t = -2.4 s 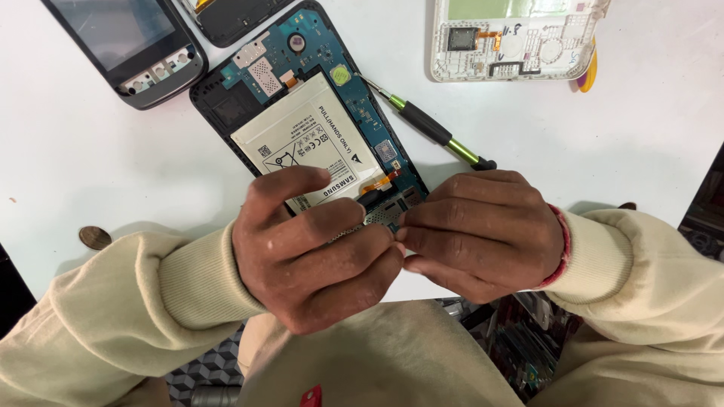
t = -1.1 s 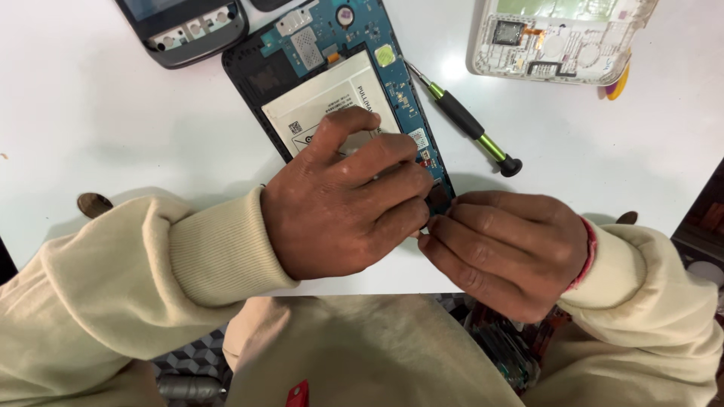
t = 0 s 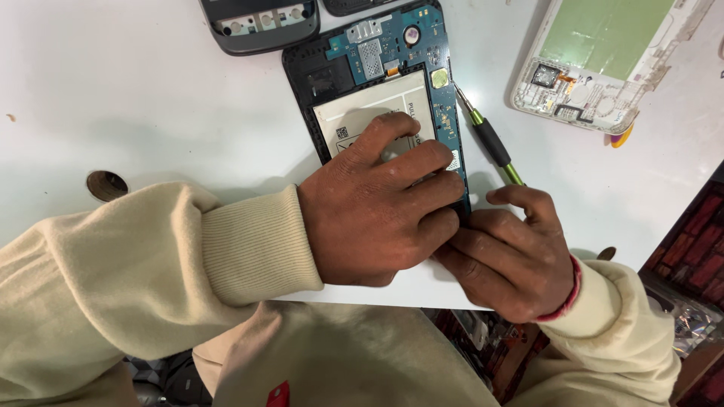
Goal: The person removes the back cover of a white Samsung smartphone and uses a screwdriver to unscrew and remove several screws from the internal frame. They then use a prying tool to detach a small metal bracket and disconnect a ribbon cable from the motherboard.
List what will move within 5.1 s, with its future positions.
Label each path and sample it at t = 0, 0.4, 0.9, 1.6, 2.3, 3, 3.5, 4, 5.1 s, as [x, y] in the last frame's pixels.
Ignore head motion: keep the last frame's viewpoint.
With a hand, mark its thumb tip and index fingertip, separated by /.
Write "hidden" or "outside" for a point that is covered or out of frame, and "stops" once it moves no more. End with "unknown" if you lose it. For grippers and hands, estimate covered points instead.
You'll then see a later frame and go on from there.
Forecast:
left hand: [423, 222]/[413, 217] [417, 251]/[403, 237] [419, 251]/[408, 235] [428, 227]/[416, 218] [424, 227]/[410, 217] [422, 223]/[411, 217] [392, 255]/[395, 237] [406, 259]/[402, 234] [412, 251]/[412, 238]
right hand: [439, 247]/[434, 245] [468, 251]/[449, 250] [466, 244]/[449, 241] [458, 247]/[442, 242] [456, 249]/[442, 245] [461, 253]/[446, 248] [465, 257]/[456, 250] [457, 267]/[445, 253] [457, 257]/[461, 262]

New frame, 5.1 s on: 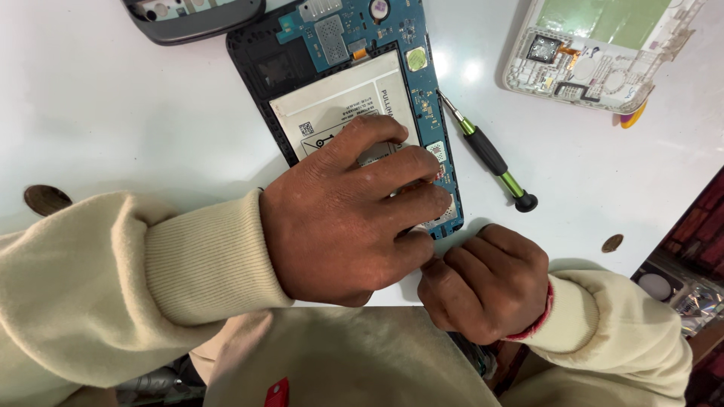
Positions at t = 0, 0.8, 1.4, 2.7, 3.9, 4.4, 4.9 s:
green and black precision screwdriver: [486, 151] [486, 151] [566, 259] [498, 336] [545, 284] [458, 303] [434, 299]
opened Samsung tablet with exposed battery: [346, 113] [349, 118] [346, 124] [344, 134] [352, 138] [353, 146] [361, 154]
left hand: [390, 255]/[390, 241] [385, 261]/[388, 241] [386, 253]/[386, 231] [404, 234]/[403, 227] [384, 200]/[431, 189] [397, 206]/[433, 188] [393, 201]/[415, 190]
right hand: [442, 258]/[445, 263] [484, 238]/[480, 232] [508, 241]/[535, 212] [457, 301]/[487, 292] [477, 270]/[507, 228] [424, 276]/[442, 266] [409, 275]/[425, 264]

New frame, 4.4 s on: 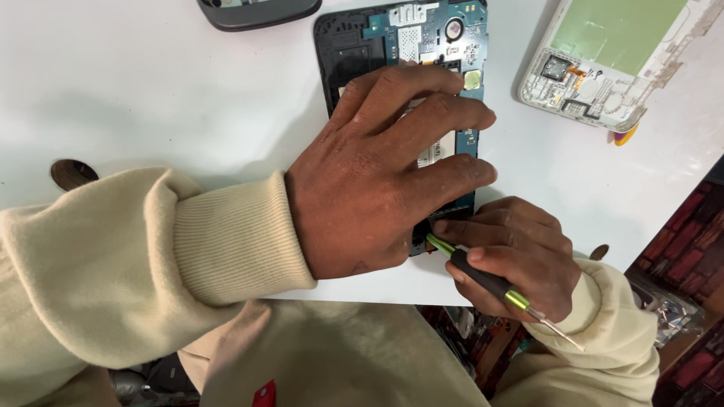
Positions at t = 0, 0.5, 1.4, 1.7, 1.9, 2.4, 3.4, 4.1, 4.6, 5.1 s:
green and black precision screwdriver: [489, 282] [463, 278] [579, 169] [526, 159] [509, 169] [487, 172] stops
opened Samsung tablet with exposed battery: [398, 127] [405, 134] [404, 132] [408, 134] stops
left hand: [433, 188]/[474, 170] [429, 183]/[457, 172] [419, 193]/[443, 183] [416, 177]/[444, 168] [414, 176]/[443, 164] [408, 171]/[441, 165] [412, 183]/[418, 169] [416, 174]/[433, 164] [420, 176]/[433, 168] [420, 155]/[455, 156]
right hand: [447, 260]/[475, 246] [432, 259]/[454, 246] [549, 185]/[549, 169] [506, 183]/[503, 170] [485, 193]/[501, 175] [417, 268]/[429, 230] [426, 233]/[423, 225] [416, 268]/[438, 225] [409, 257]/[430, 221] [410, 252]/[429, 226]

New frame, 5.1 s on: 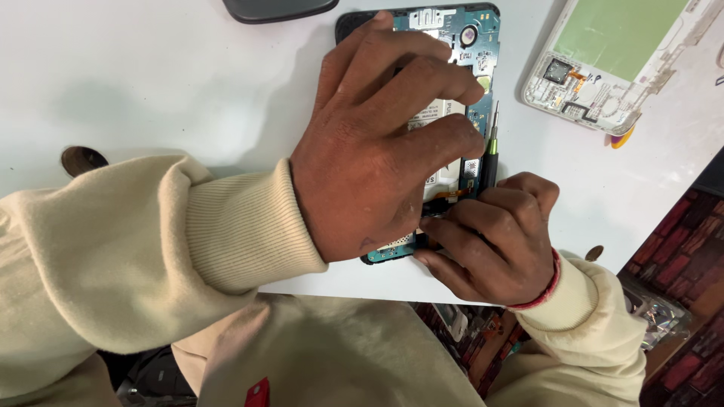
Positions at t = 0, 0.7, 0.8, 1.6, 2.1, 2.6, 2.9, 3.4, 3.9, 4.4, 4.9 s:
green and black precision screwdriver: [489, 173] [489, 173] [489, 173] [489, 173] [489, 173] [489, 173] [489, 173] [489, 173] [489, 173] [517, 162] [501, 204]
opened Samsung tablet with exposed battery: [416, 133] [423, 141] [423, 141] [423, 141] [414, 127] [414, 119] [409, 121] [411, 116] [413, 113] [419, 124] [412, 116]
left hand: [423, 152]/[459, 152] [327, 65]/[415, 17] [330, 72]/[413, 24] [394, 133]/[442, 73] [397, 248]/[393, 239] [408, 243]/[406, 226] [411, 234]/[417, 216] [421, 210]/[393, 218] [425, 207]/[404, 210] [400, 239]/[401, 226] [407, 229]/[426, 216]
right hand: [410, 250]/[430, 223] [472, 248]/[476, 238] [468, 246]/[473, 234] [478, 245]/[479, 240] [495, 204]/[494, 193] [486, 198]/[488, 179] [480, 199]/[484, 181] [482, 197]/[484, 172] [486, 203]/[487, 189] [530, 175]/[550, 130] [496, 205]/[497, 210]

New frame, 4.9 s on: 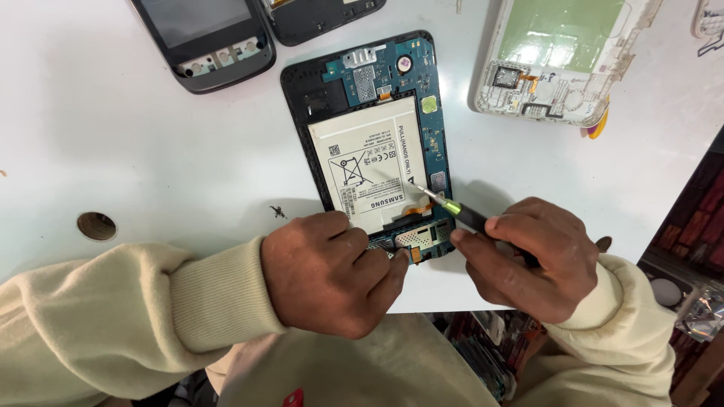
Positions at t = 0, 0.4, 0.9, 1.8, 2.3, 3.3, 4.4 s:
green and black precision screwdriver: [477, 223] [454, 195] [510, 216] [464, 202] [535, 233] [443, 257] [441, 248]
opened Samsung tablet with exposed battery: [371, 155] [373, 156] [372, 172] [375, 180] [368, 178] [373, 173] [374, 171]
left hand: [380, 261]/[395, 248] [385, 253]/[379, 252] [385, 312]/[412, 288] [378, 307]/[384, 286] [373, 277]/[393, 254] [387, 264]/[369, 275] [398, 267]/[374, 295]
right hand: [466, 227]/[463, 235] [459, 206]/[458, 172] [504, 244]/[526, 173] [473, 228]/[503, 150] [534, 236]/[547, 210] [629, 348]/[550, 323] [613, 343]/[538, 311]

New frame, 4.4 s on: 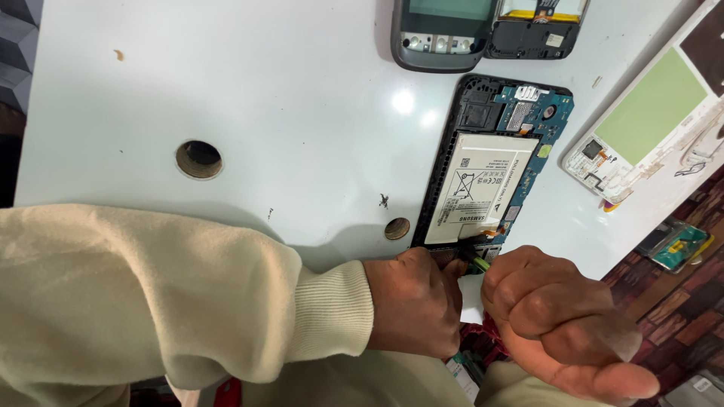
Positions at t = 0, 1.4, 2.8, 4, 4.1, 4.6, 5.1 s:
green and black precision screwdriver: [486, 267] [508, 266] [491, 260] [501, 283] [484, 270] [483, 271] [487, 267]
left hand: [437, 272]/[406, 293] [435, 267]/[426, 258] [430, 287]/[404, 292] [430, 297]/[423, 289] [431, 285]/[408, 299] [429, 281]/[403, 301] [431, 287]/[414, 289]
right hand: [672, 385]/[573, 344] [612, 369]/[597, 351] [557, 356]/[577, 347] [539, 374]/[578, 360] [524, 366]/[561, 354] [506, 372]/[562, 357] [635, 399]/[578, 351]

